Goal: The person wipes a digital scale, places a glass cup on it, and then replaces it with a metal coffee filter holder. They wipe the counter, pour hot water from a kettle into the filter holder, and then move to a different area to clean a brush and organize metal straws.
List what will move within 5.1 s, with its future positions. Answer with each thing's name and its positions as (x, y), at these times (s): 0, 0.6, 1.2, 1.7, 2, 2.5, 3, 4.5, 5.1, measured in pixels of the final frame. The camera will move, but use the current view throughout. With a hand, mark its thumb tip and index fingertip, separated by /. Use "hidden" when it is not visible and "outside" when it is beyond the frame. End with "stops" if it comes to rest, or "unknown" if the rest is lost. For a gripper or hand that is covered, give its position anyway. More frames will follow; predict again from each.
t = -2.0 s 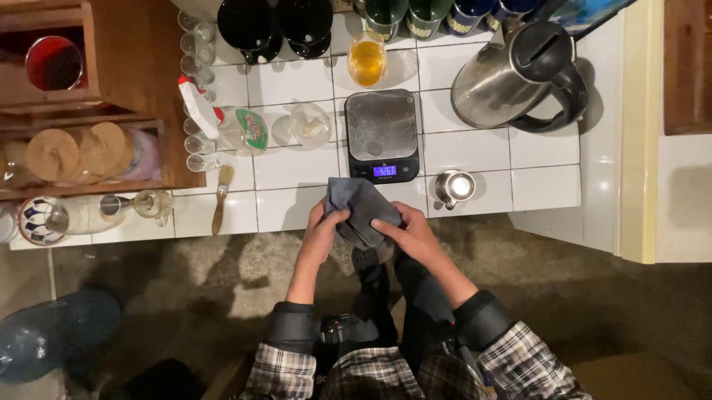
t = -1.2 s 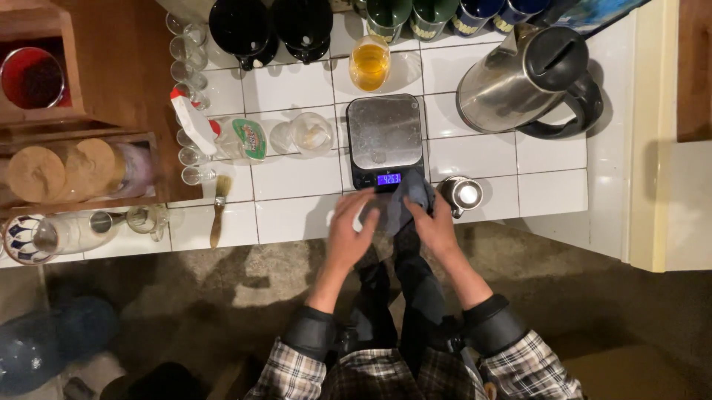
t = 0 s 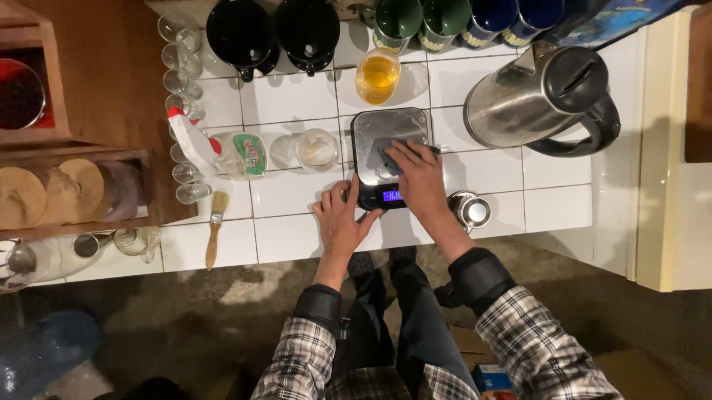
gray-blue cloth: (388, 156) (421, 130) (371, 125) (365, 160) (385, 182) (390, 124) (360, 128) (361, 206) (359, 235)
left hand: (382, 211)/(355, 175) (383, 209)/(355, 174) (380, 211)/(355, 175) (375, 213)/(357, 178) (378, 211)/(356, 176) (377, 211)/(356, 176) (378, 210)/(355, 178) (372, 212)/(356, 178) (347, 226)/(346, 211)
right hand: (405, 178)/(390, 149) (423, 143)/(432, 112) (382, 150)/(380, 117) (383, 178)/(360, 161) (401, 193)/(387, 164) (400, 135)/(393, 109) (375, 146)/(355, 128) (377, 217)/(362, 191) (365, 237)/(363, 212)

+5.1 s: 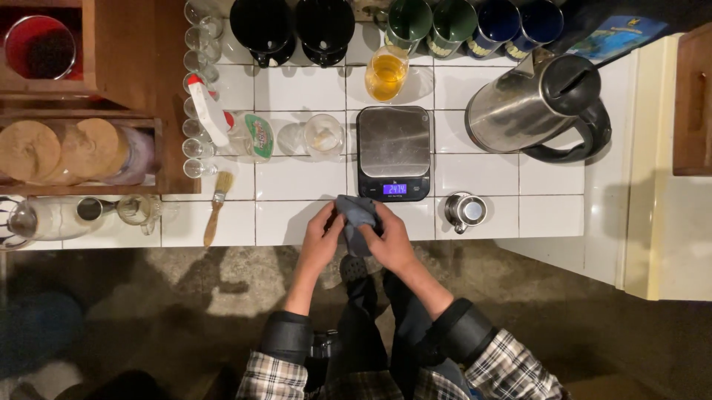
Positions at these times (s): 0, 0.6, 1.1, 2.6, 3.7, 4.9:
gray-blue cloth: (356, 219) (318, 205) (308, 208) (324, 208) stops
stemless glass of yellow tea: (386, 74) (386, 74) (386, 74) (386, 74) (398, 90) (404, 127)
left hand: (344, 217)/(344, 203) (312, 201)/(304, 182) (344, 210)/(339, 193) (400, 155)/(375, 125) (415, 105)/(384, 53) (392, 201)/(368, 169)
right hand: (361, 225)/(361, 201) (387, 232)/(428, 191) (386, 232)/(428, 188) (398, 237)/(438, 189) stops

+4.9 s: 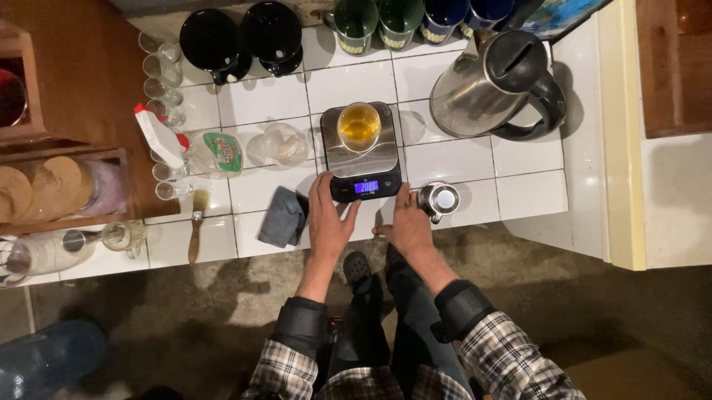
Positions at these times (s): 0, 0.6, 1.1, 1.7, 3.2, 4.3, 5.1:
stemless glass of yellow tea: (358, 127) (358, 127) (358, 127) (358, 127) (357, 129) (511, 201) outside
left hand: (358, 200)/(328, 172) (346, 201)/(322, 172) (352, 203)/(319, 174) (355, 205)/(321, 178) (373, 148)/(333, 111) (540, 233)/(505, 168) outside
right hand: (374, 233)/(412, 182) (374, 233)/(409, 182) (374, 232)/(412, 179) (372, 233)/(397, 182) (376, 239)/(391, 184) (521, 230)/(526, 206) outside

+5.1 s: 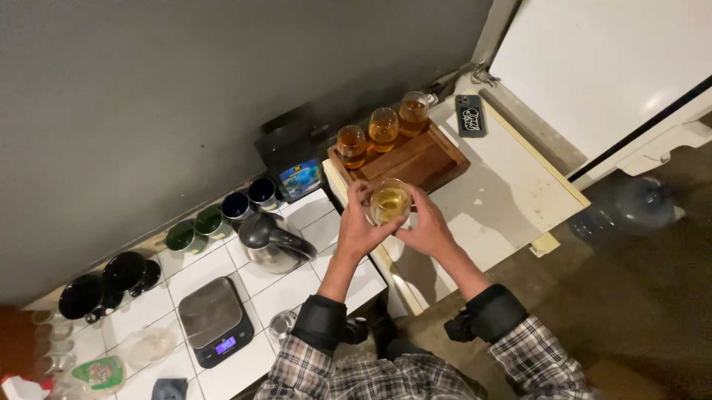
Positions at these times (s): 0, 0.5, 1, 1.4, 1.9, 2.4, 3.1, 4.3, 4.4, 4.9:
stemless glass of yellow tea: (390, 203) (427, 166) (423, 154) stops
empty clear glass: (152, 346) (152, 346) (152, 346) (152, 346) (152, 346) (152, 346) (152, 346) (145, 341) (144, 337) (182, 307)
left hand: (401, 218)/(366, 181) (405, 198)/(369, 164) (396, 194)/(369, 166) (394, 192)/(366, 166) (391, 191)/(370, 167) (370, 203)/(362, 215) (244, 307)/(237, 296) (156, 344)/(114, 341) (153, 342)/(113, 338) (192, 316)/(156, 301)
right hand: (391, 226)/(402, 183) (419, 177)/(437, 145) (413, 161)/(431, 135) (410, 158)/(430, 132) (414, 164)/(448, 127) (394, 196)/(394, 191) (259, 309)/(259, 301) (227, 340)/(235, 314) (229, 339)/(237, 311) (231, 335)/(242, 304)

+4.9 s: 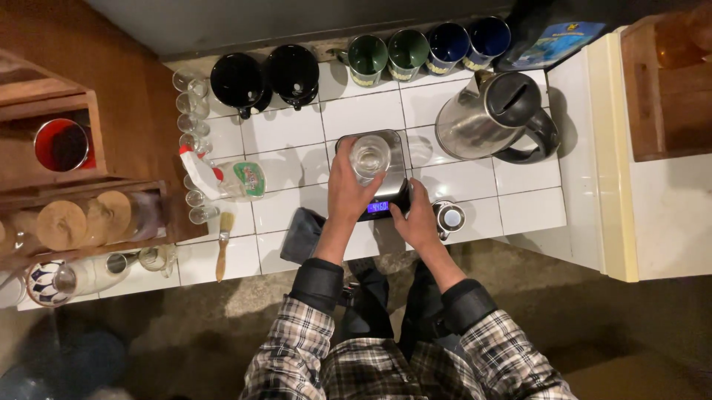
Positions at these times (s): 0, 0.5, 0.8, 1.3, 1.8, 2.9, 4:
metal coffee filter holder: (447, 219) (447, 219) (447, 219) (447, 217) (448, 215) (376, 150) (381, 147)
round metal filter lid: (451, 217) (451, 217) (451, 217) (450, 214) (450, 212) (377, 143) (377, 141)
left hand: (382, 173)/(348, 137) (389, 178)/(346, 139) (399, 209)/(379, 197) (452, 242)/(439, 233) (443, 235)/(438, 228) (357, 162)/(352, 151) (386, 163)/(370, 123)
right hand: (393, 206)/(414, 178) (409, 205)/(414, 189) (448, 195)/(447, 203) (488, 205)/(481, 212) (499, 209)/(491, 215) (409, 179)/(423, 144) (379, 171)/(385, 128)

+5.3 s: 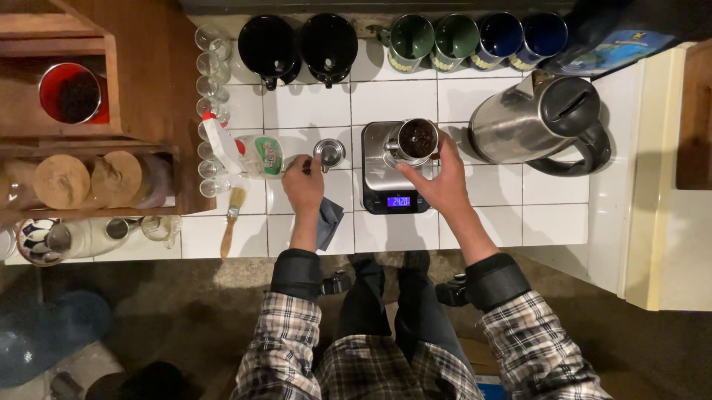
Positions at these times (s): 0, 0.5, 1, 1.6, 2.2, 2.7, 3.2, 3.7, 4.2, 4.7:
gray-blue cloth: (328, 222) (326, 220) (413, 255) (514, 225) (482, 210) (454, 242) (483, 232) (490, 219) (471, 216) (461, 259)
left hand: (317, 156)/(315, 161) (316, 214)/(308, 203) (391, 250)/(387, 238) (376, 229)/(373, 230) (358, 211)/(354, 217) stops
right hand: (399, 167)/(425, 128) (436, 190)/(452, 169) (411, 276)/(418, 235) (503, 234)/(516, 213) (472, 218)/(479, 190) (449, 256)/(437, 231) (483, 231)/(487, 210) (467, 241)/(508, 195) (470, 234)/(483, 199) (469, 271)/(468, 242)

